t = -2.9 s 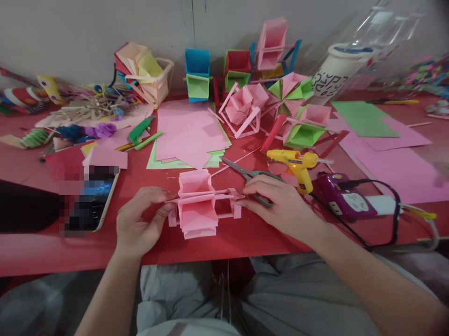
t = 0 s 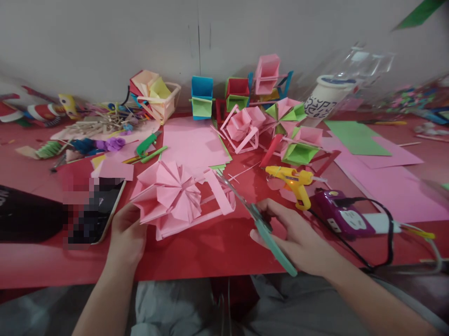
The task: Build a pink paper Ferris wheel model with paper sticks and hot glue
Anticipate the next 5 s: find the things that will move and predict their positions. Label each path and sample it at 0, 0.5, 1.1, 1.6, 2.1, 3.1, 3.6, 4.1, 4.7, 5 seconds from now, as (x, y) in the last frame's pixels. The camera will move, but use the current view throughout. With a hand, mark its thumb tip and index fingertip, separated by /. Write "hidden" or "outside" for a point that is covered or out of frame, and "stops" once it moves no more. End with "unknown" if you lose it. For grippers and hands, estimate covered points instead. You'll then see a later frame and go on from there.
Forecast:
scissors with gray-green handles: (258, 222) (257, 224) (256, 221) (255, 222) (255, 224) (257, 224) (258, 229) (258, 231) (260, 215) (261, 207)
right hand: (249, 234)/(262, 230) (246, 234)/(258, 230) (246, 233)/(261, 230) (245, 232)/(262, 232) (246, 233)/(263, 232) (240, 242)/(263, 232) (252, 236)/(265, 235) (254, 236)/(267, 238) (251, 221)/(273, 225) (260, 215)/(270, 214)

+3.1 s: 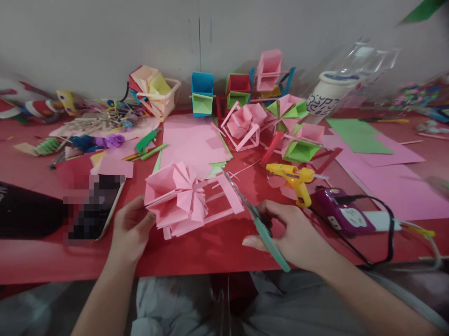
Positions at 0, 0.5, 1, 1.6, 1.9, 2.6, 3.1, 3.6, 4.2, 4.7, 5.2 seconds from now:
pink paper Ferris wheel model: (187, 198) (187, 201) (186, 203) (180, 198) (177, 195) (176, 126) (175, 118) (181, 114) (169, 114) stops
scissors with gray-green handles: (257, 221) (258, 226) (258, 228) (261, 212) (261, 204) (256, 204) (256, 201) (251, 202) stops
right hand: (240, 239)/(263, 229) (252, 233)/(265, 232) (255, 233)/(267, 235) (251, 218)/(273, 223) (260, 213)/(270, 212) (261, 212)/(261, 213) (257, 226)/(255, 227) (252, 250)/(249, 250) (247, 217)/(236, 208) (216, 155)/(211, 143) (194, 183)/(193, 171)

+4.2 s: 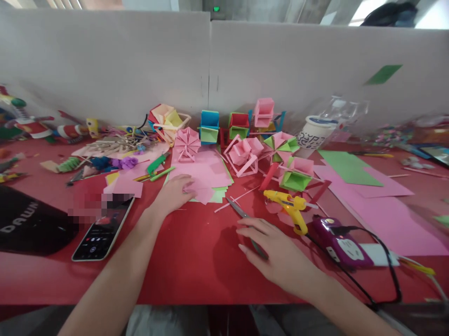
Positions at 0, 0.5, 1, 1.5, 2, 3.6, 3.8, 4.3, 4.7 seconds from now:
large pink paper sheet: (202, 174) (202, 174) (205, 170) (202, 166) (203, 167) (237, 157) (241, 161) (259, 168) (226, 161)
small pink paper rectangle: hidden hidden hidden (213, 176) (239, 182) (237, 195) stops
left hand: (195, 192)/(197, 183) (190, 182)/(200, 178) (183, 180)/(197, 172) (181, 177)/(193, 170) (183, 176)/(192, 170) (188, 166)/(191, 160) (188, 167)/(190, 163) (198, 177)/(198, 174) (183, 169)/(182, 164)
right hand: (247, 243)/(237, 233) (219, 181)/(215, 169) (198, 206)/(197, 194) (223, 181)/(212, 178) (238, 195)/(240, 196) (266, 164)/(260, 177) (278, 160)/(276, 178) (322, 168)/(336, 187) (283, 217)/(279, 210)

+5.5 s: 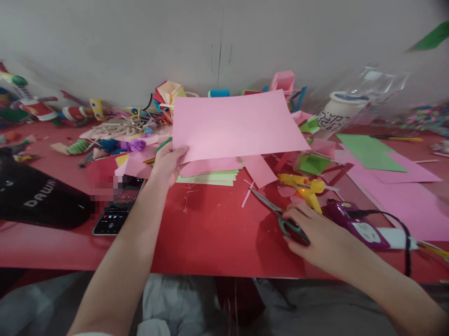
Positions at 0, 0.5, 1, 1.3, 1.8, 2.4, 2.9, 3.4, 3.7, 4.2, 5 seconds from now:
scissors with gray-green handles: (283, 218) (277, 209) (262, 215) (251, 188) (210, 174) (161, 157) stops
large pink paper sheet: (235, 126) (242, 129) (244, 128) (286, 107) (293, 114) (282, 119) (236, 196) (220, 221) (227, 218) (226, 221) (233, 234)
left hand: (189, 148)/(186, 143) (194, 149)/(191, 144) (194, 149)/(192, 143) (198, 142)/(196, 138) (212, 147)/(212, 138) (203, 149)/(201, 141) (185, 208)/(184, 195) (171, 237)/(157, 207) (192, 237)/(195, 215) (167, 210)/(172, 197) (220, 210)/(214, 198)
right hand: (291, 233)/(286, 224) (277, 222)/(275, 213) (268, 230)/(273, 223) (250, 201)/(255, 196) unknown

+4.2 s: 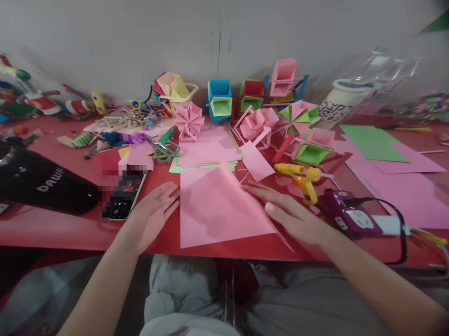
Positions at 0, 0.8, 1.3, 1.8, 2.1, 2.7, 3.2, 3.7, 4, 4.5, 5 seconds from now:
large pink paper sheet: (223, 206) (230, 218) (239, 208) (239, 208) (240, 208) (240, 205) (241, 203) (247, 213) (249, 219) stops
left hand: (168, 195)/(173, 185) (217, 195)/(213, 186) (218, 175)/(214, 163) (216, 176)/(214, 164) (216, 170)/(213, 164) (218, 169)/(212, 164) (216, 168)/(212, 163) (221, 172)/(217, 166) (221, 173)/(218, 168) stops
right hand: (261, 205)/(245, 188) (239, 206)/(238, 183) (244, 199)/(245, 182) (244, 201)/(244, 183) (245, 201)/(246, 183) (245, 201)/(248, 184) (245, 197)/(249, 180) (254, 184)/(250, 184) (263, 175)/(264, 185) (269, 168)/(269, 172) (272, 162)/(271, 164)

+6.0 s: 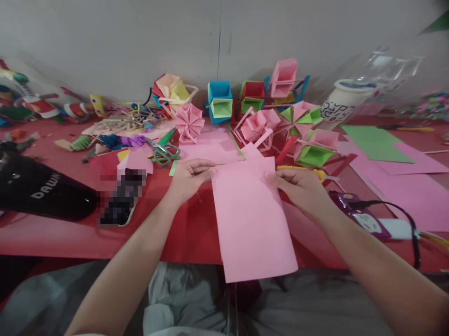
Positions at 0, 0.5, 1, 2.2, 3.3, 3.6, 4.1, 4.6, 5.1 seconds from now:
large pink paper sheet: (251, 217) (245, 208) (240, 200) (237, 186) (229, 177) (229, 173) (227, 173) (231, 198) (240, 216)
left hand: (218, 172)/(215, 165) (214, 168)/(210, 161) (209, 164)/(205, 158) (202, 159)/(198, 153) (192, 154)/(188, 149) (191, 154)/(187, 150) (190, 158)/(186, 153) (201, 168)/(205, 170) (219, 179)/(217, 180)
right hand: (265, 175)/(269, 187) (263, 182)/(272, 195) (260, 184)/(263, 194) (258, 186)/(262, 194) (258, 185)/(275, 203) (262, 184)/(269, 195) (266, 185)/(268, 195) (274, 195)/(280, 203) (274, 199)/(272, 198)

